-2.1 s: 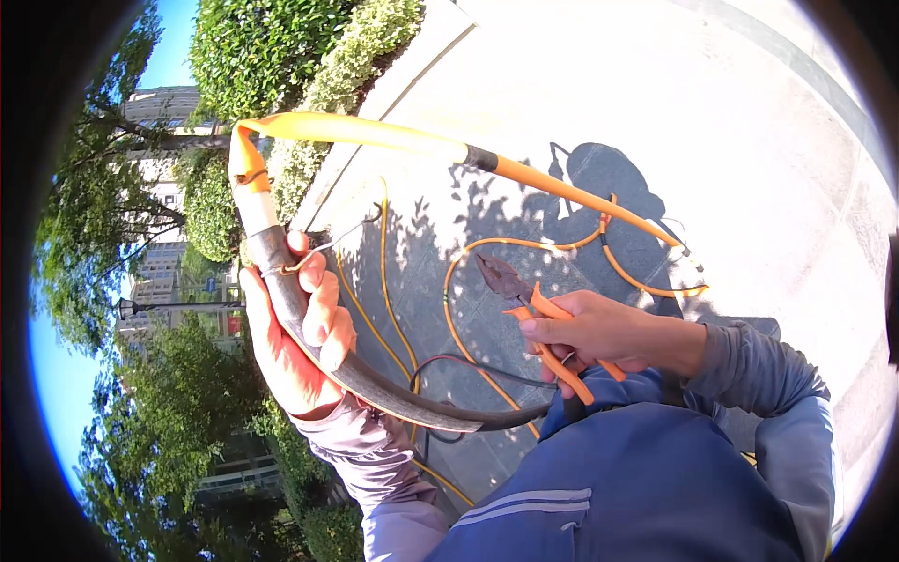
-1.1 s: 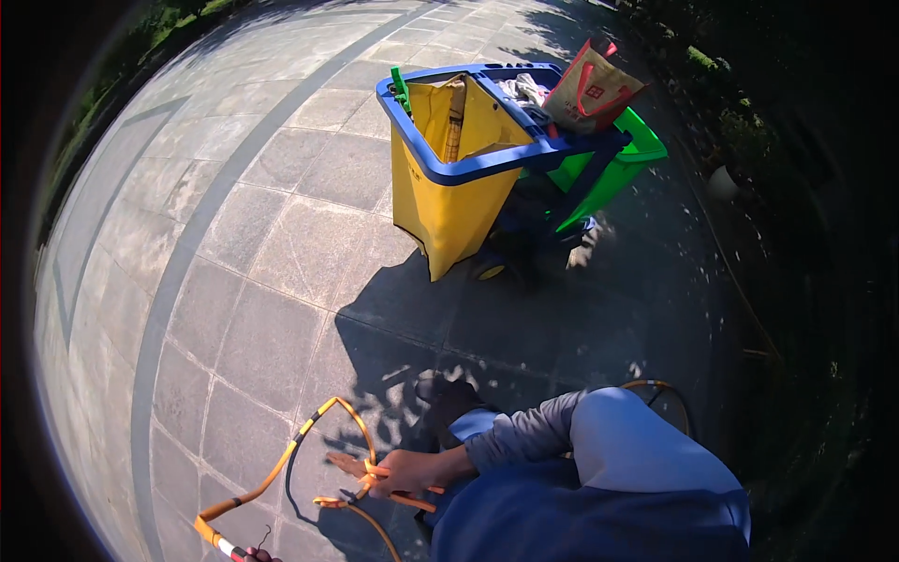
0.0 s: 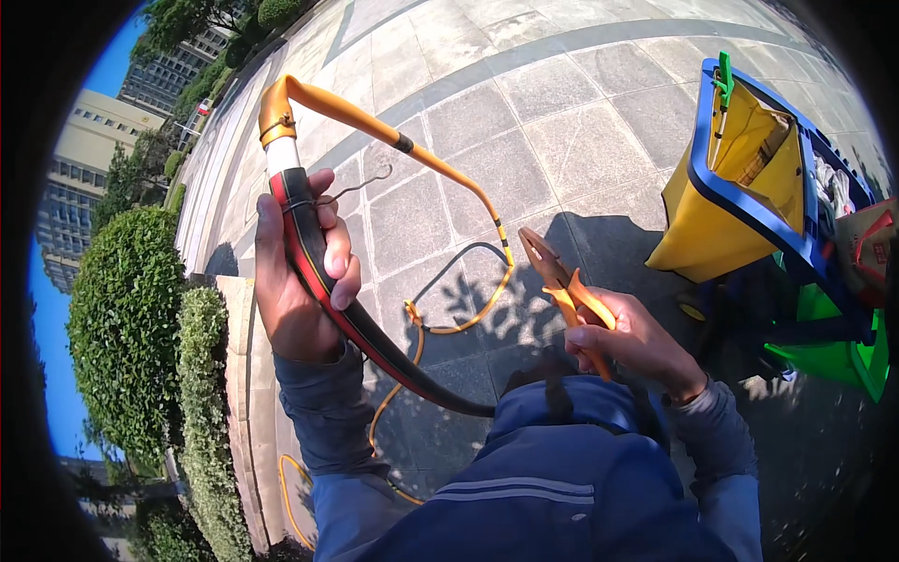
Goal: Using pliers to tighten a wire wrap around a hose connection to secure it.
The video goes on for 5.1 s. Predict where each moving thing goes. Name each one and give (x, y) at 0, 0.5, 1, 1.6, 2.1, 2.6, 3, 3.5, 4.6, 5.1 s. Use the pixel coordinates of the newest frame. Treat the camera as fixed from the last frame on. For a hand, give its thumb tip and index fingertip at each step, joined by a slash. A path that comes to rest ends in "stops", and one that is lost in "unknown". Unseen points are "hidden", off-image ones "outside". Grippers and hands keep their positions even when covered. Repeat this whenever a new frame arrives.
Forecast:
orange-handled pliers: (565, 288) (319, 268) (355, 103) (414, 54) (399, 77) (405, 70) (409, 58) (413, 67) (402, 80) (395, 75)
joined orange and black hose with white connector: (282, 157) (179, 155) (244, 43) (300, 14) (300, 31) (305, 38) (301, 36) (303, 33) (319, 39) (319, 44)
bent piece of metal wire: (341, 192) (246, 192) (299, 91) (372, 28) (359, 46) (371, 50) (374, 45) (378, 47) (360, 65) (355, 72)
left hand: (254, 210)/(327, 180) (148, 212)/(222, 154) (200, 69)/(278, 51) (263, 12)/(312, 26) (281, 18)/(300, 52) (278, 29)/(309, 57) (271, 38)/(316, 46) (288, 21)/(311, 54) (286, 41)/(317, 51) (284, 52)/(321, 54)
right hand: (572, 327)/(567, 321) (353, 297)/(377, 327) (417, 103)/(393, 155) (465, 45)/(458, 88) (451, 69)/(452, 110) (454, 63)/(462, 105) (455, 46)/(454, 96) (456, 57)/(465, 106) (469, 92)/(462, 90) (435, 77)/(434, 71)

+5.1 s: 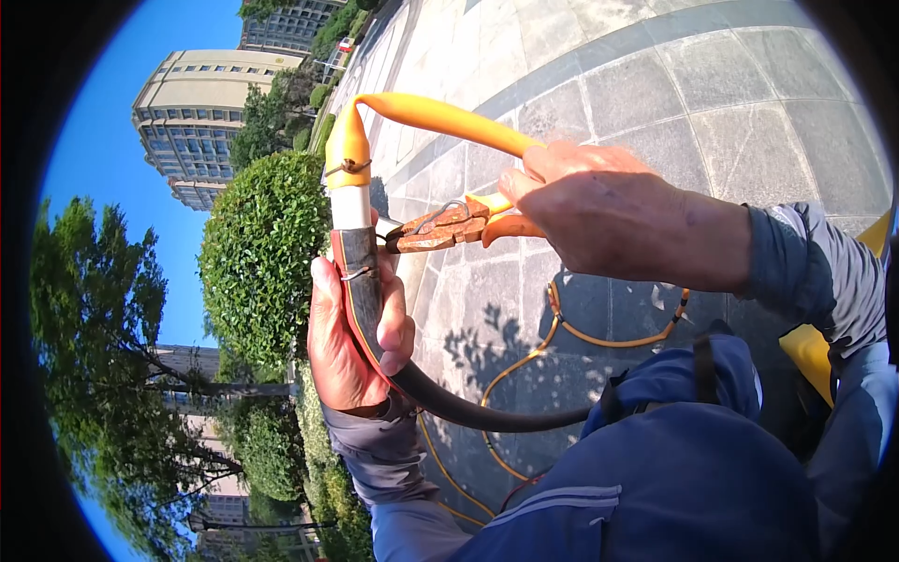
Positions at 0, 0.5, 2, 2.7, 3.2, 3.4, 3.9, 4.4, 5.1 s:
orange-handled pliers: (478, 221) (495, 233) (490, 180) (495, 182) (548, 238) (584, 272) (844, 310) hidden (858, 326)
joined orange and black hose with white connector: (351, 208) (390, 214) (449, 230) (470, 232) (476, 264) (447, 228) (539, 192) (573, 209) (555, 217)
bent piece of metal wire: (419, 229) (435, 219) (494, 219) (440, 273) (516, 279) (574, 283) (804, 302) hidden hidden
left hand: (306, 263)/(362, 217) (395, 280)/(411, 241) (406, 267)/(454, 233) (451, 277)/(453, 244) (448, 265)/(460, 234) (427, 244)/(457, 230) (549, 209)/(568, 206) (591, 232)/(597, 231) (573, 265)/(579, 233)
right hand: (535, 222)/(537, 204) (568, 246)/(567, 240) (466, 233)/(481, 242) (472, 237)/(472, 236) (535, 269)/(546, 267) (571, 308)/(583, 306) (809, 301)/(810, 311) unknown

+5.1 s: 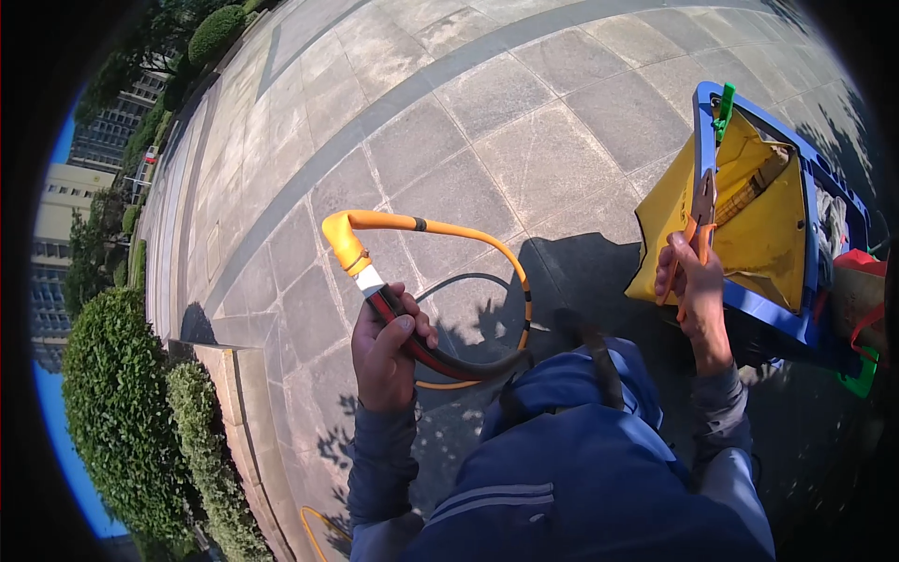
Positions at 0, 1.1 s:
orange-handled pliers: (698, 232) (670, 264)
joined orange and black hose with white connector: (369, 280) (392, 265)
left hand: (403, 318)/(397, 286) (384, 302)/(401, 271)
right hand: (678, 236)/(672, 246) (672, 294)/(690, 261)

